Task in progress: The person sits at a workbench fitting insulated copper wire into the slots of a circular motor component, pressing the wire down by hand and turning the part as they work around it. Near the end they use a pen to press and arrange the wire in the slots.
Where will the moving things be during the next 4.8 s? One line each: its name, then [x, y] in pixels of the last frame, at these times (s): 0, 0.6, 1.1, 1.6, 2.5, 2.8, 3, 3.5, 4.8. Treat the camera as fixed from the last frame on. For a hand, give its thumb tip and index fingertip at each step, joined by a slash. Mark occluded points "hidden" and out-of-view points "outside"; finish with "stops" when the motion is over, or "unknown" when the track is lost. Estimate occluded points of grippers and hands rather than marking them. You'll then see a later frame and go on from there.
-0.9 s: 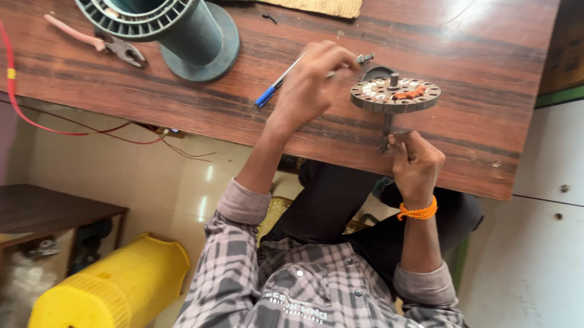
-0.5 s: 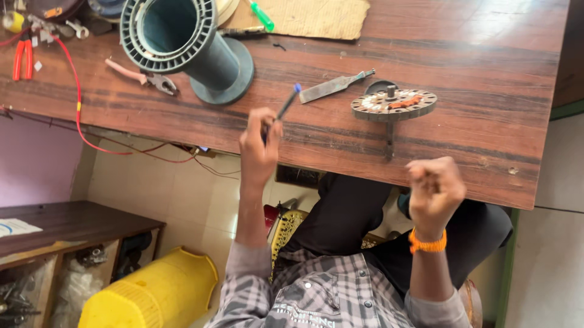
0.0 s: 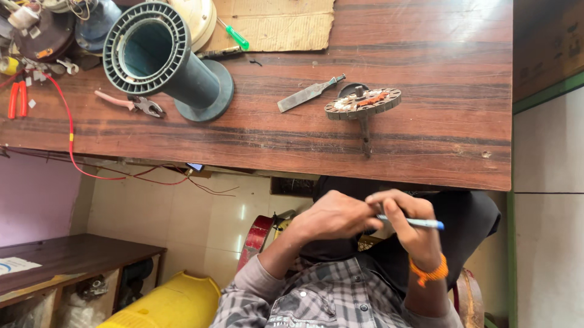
grey marker pen with blue end: [401, 220] [518, 211] [448, 129] [432, 111] [429, 117] [436, 118] [432, 117] [442, 124] [432, 126]
blue pen cap: hidden hidden [338, 114] hidden hidden hidden hidden hidden [347, 136]
left hand: [380, 227]/[374, 213] [320, 138]/[321, 144] [369, 123]/[370, 104] [369, 127]/[367, 107] stops
right hand: [386, 201]/[372, 201] [551, 253]/[516, 198] [400, 132]/[404, 117] [386, 116]/[388, 106] [380, 115]/[383, 106] [386, 121]/[390, 113] [385, 120]/[388, 109] [391, 126]/[394, 118] [384, 122]/[388, 112]

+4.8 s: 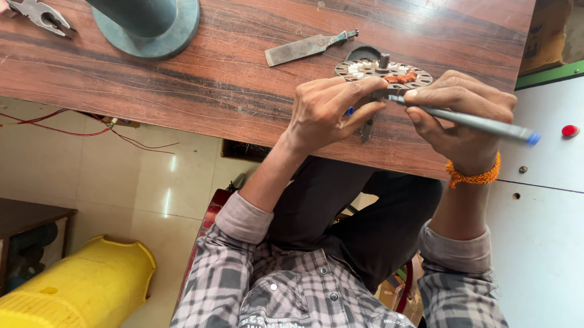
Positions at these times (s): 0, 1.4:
grey marker pen with blue end: [461, 118] [450, 127]
right hand: [404, 104]/[412, 92] [398, 117]/[412, 101]

